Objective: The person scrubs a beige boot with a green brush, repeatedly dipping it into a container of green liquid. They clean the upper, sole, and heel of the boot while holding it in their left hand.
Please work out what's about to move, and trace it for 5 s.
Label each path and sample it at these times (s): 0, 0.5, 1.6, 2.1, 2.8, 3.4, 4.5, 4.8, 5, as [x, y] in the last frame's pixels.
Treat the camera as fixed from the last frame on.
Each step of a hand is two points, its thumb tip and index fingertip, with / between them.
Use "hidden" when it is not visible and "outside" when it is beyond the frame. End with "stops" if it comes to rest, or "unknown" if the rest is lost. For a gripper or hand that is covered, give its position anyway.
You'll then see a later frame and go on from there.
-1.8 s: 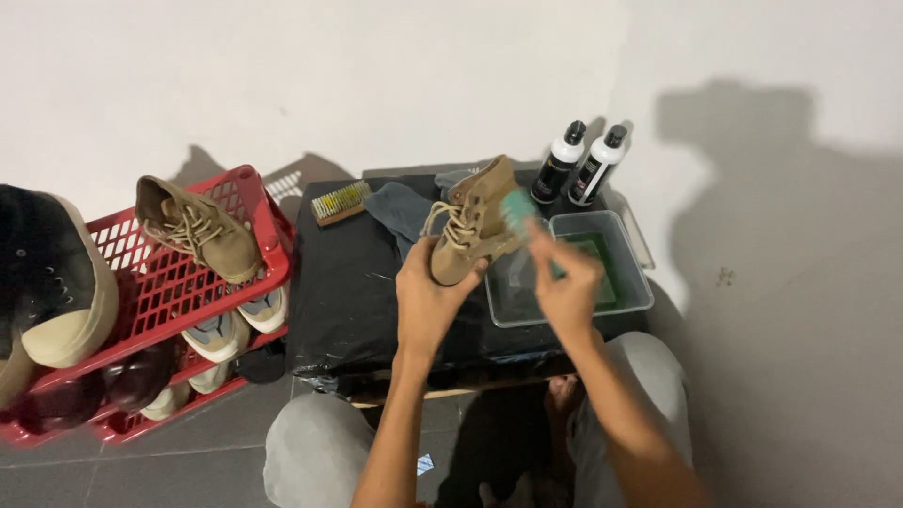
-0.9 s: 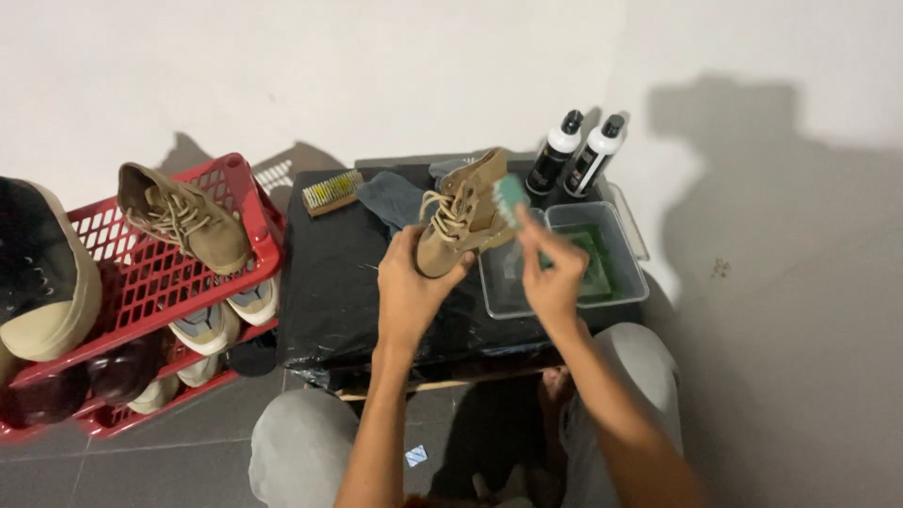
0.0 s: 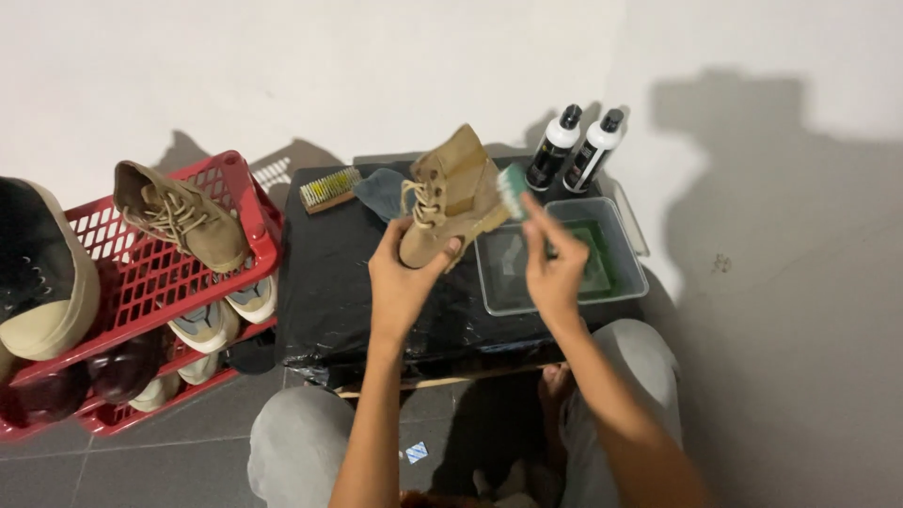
beige lace-up boot: [451, 196] [462, 201] [438, 227] [434, 250] [427, 255] [435, 256] [391, 173] [386, 173] [400, 186]
green brush with white bristles: [519, 202] [571, 208] [514, 210] [493, 238] [486, 267] [488, 279] [533, 236] [523, 245] [521, 244]
left hand: [462, 245]/[426, 224] [465, 251]/[435, 213] [438, 243]/[373, 208] [391, 219]/[398, 236] [388, 243]/[405, 247] [402, 254]/[422, 272] [373, 217]/[375, 197] [363, 214]/[383, 196] [376, 222]/[395, 217]
right hand: [529, 218]/[522, 193] [582, 222]/[550, 227] [456, 246]/[496, 214] [439, 269]/[474, 233] [458, 275]/[492, 274] [471, 273]/[499, 282] [543, 238]/[541, 222] [534, 249]/[523, 238] [531, 241]/[519, 231]

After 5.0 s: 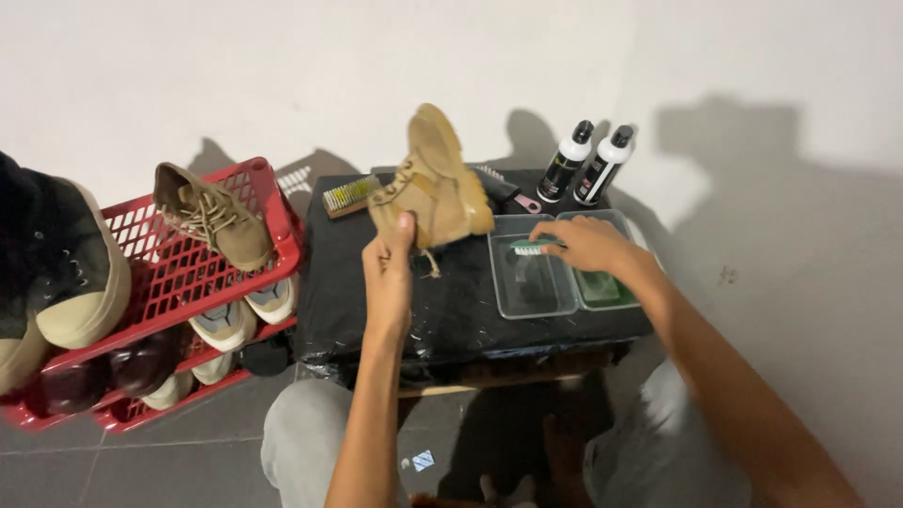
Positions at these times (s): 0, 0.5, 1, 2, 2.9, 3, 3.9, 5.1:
beige lace-up boot: [430, 186] [446, 178] [410, 181] [427, 189] [440, 241] [443, 244] [451, 215] [464, 230]
green brush with white bristles: [538, 248] [537, 249] [540, 242] [544, 251] [547, 250] [547, 251] [544, 246] [520, 192]
left hand: [408, 219]/[423, 216] [443, 224]/[454, 259] [403, 223]/[419, 233] [414, 212]/[423, 267] [407, 231]/[403, 282] [407, 233]/[403, 285] [424, 217]/[435, 264] [426, 227]/[426, 283]
right hand: [547, 246]/[536, 236] [544, 248]/[530, 232] [547, 239]/[538, 232] [551, 250]/[538, 237] [552, 248]/[540, 237] [552, 250]/[538, 240] [554, 246]/[539, 231] [535, 207]/[518, 188]

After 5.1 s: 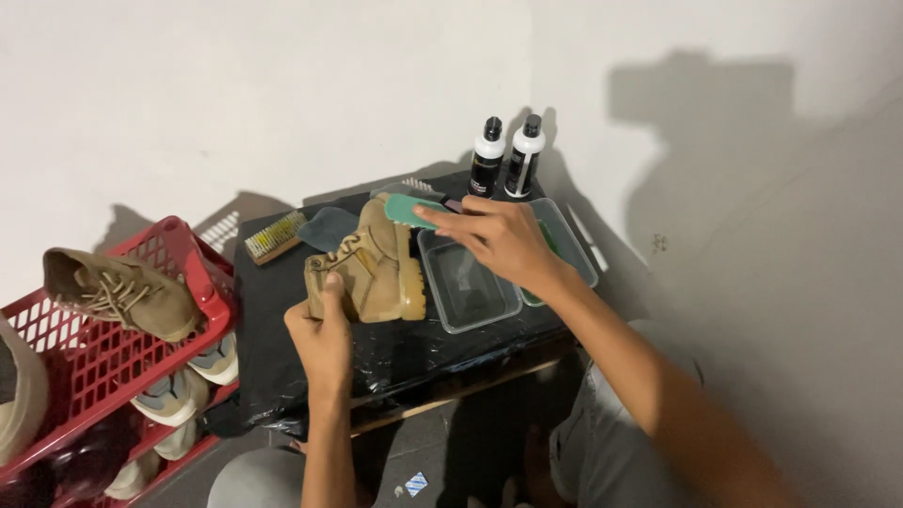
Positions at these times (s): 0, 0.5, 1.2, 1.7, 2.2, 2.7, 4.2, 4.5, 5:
beige lace-up boot: [371, 265] [375, 273] [381, 275] [384, 280] [382, 282] [382, 305] [381, 298] [378, 290] [368, 281]
green brush with white bristles: [422, 214] [421, 241] [436, 220] [428, 245] [438, 231] [440, 258] [433, 252] [437, 239] [435, 237]
left hand: [330, 271]/[339, 331] [337, 275]/[344, 334] [345, 280]/[347, 342] [344, 280]/[350, 341] [342, 285]/[349, 340] [342, 305]/[351, 329] [342, 309]/[349, 338] [340, 306]/[351, 318] [328, 304]/[345, 328]
right hand: [442, 226]/[418, 211] [442, 251]/[423, 244] [443, 232]/[432, 220] [441, 259]/[430, 246] [448, 243]/[438, 233] [455, 275]/[441, 256] [452, 266]/[434, 246] [450, 258]/[433, 234] [451, 257]/[434, 235]

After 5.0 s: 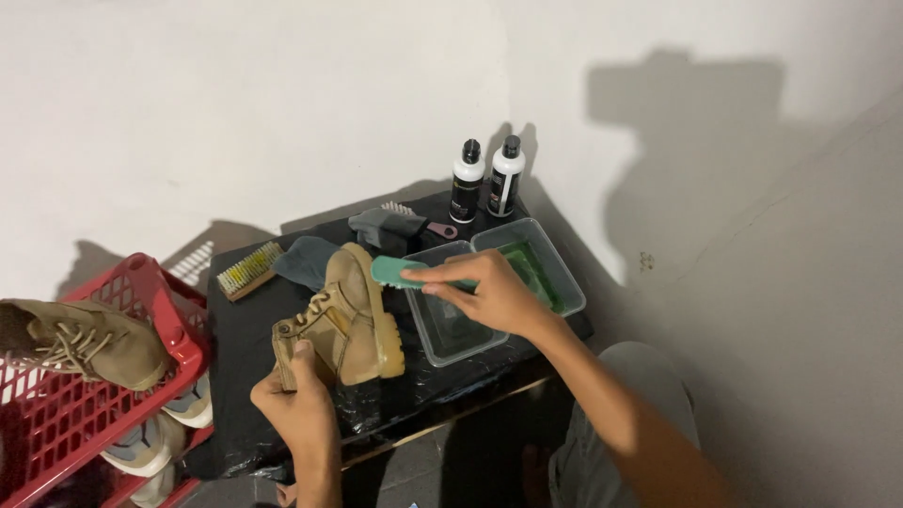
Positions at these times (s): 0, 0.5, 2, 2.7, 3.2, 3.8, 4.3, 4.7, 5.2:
green brush with white bristles: [409, 275] [402, 274] [395, 282] [402, 270] [393, 294] [394, 299] [396, 275] [395, 285] [397, 290]
left hand: [301, 350]/[321, 373] [309, 350]/[327, 365] [309, 344]/[325, 376] [314, 345]/[332, 368] [314, 344]/[333, 359] [314, 345]/[331, 357] [312, 343]/[330, 371] [313, 345]/[332, 363] [314, 341]/[330, 371]
right hand: [427, 295]/[408, 274] [420, 294]/[401, 274] [412, 300]/[399, 284] [415, 289]/[401, 271] [413, 311]/[398, 297] [414, 315]/[396, 300] [414, 293]/[396, 276] [413, 303]/[396, 285] [417, 305]/[399, 291]

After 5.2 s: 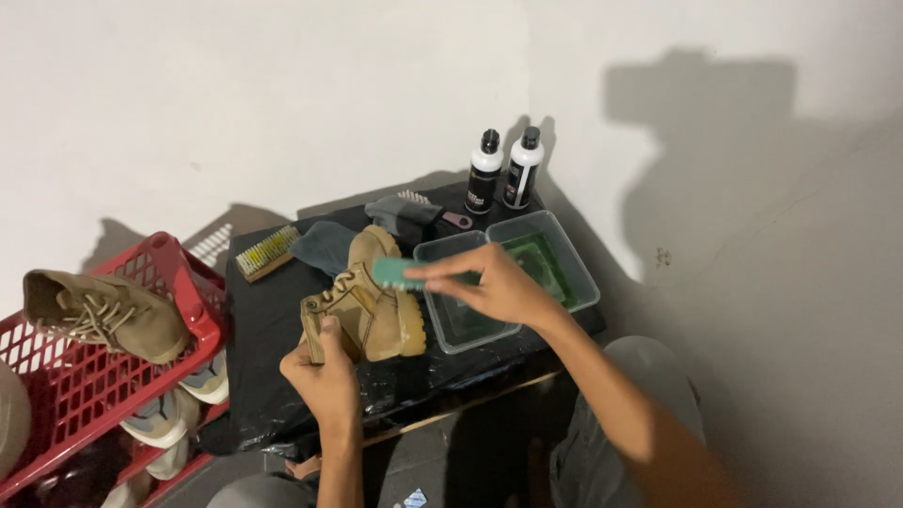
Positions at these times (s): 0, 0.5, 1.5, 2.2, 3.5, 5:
beige lace-up boot: [368, 301] [371, 297] [372, 290] [368, 274] [343, 265] [363, 272]
green brush with white bristles: [411, 275] [414, 263] [440, 226] [446, 213] [428, 230] [434, 215]
left hand: [328, 324]/[342, 354] [329, 320]/[349, 377] [330, 317]/[358, 377] [330, 298]/[285, 281] [323, 300]/[293, 276] [383, 322]/[384, 307]
right hand: [430, 290]/[413, 276] [433, 277]/[415, 270] [422, 261]/[424, 260] [406, 286]/[420, 252] [429, 250]/[447, 261] [450, 236]/[435, 219]

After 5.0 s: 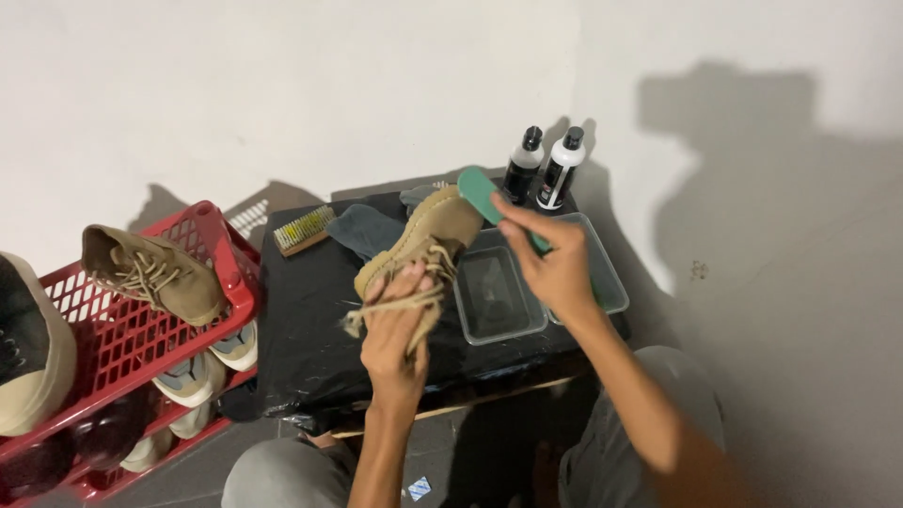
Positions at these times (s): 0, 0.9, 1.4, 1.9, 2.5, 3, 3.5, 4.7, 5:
beige lace-up boot: [422, 248] [417, 261] [462, 264] [455, 273] [414, 260] [421, 254] [418, 256] [416, 270] [417, 268]
green brush with white bristles: [490, 202] [521, 202] [554, 200] [535, 193] [479, 238] [491, 231] [512, 208] [494, 232] [542, 214]
left hand: [435, 299]/[439, 284] [458, 319]/[469, 317] [483, 327]/[500, 315] [432, 290]/[406, 285] [443, 290]/[403, 261] [456, 292]/[413, 261] [448, 283]/[403, 259] [408, 299]/[434, 285] [406, 287]/[443, 269]
right hand: [503, 224]/[490, 206] [528, 205]/[510, 238] [516, 221]/[513, 215] [493, 232]/[498, 210] [485, 247]/[479, 266] [496, 244]/[516, 294] [526, 206]/[526, 275] [506, 234]/[520, 272] [558, 210]/[560, 276]

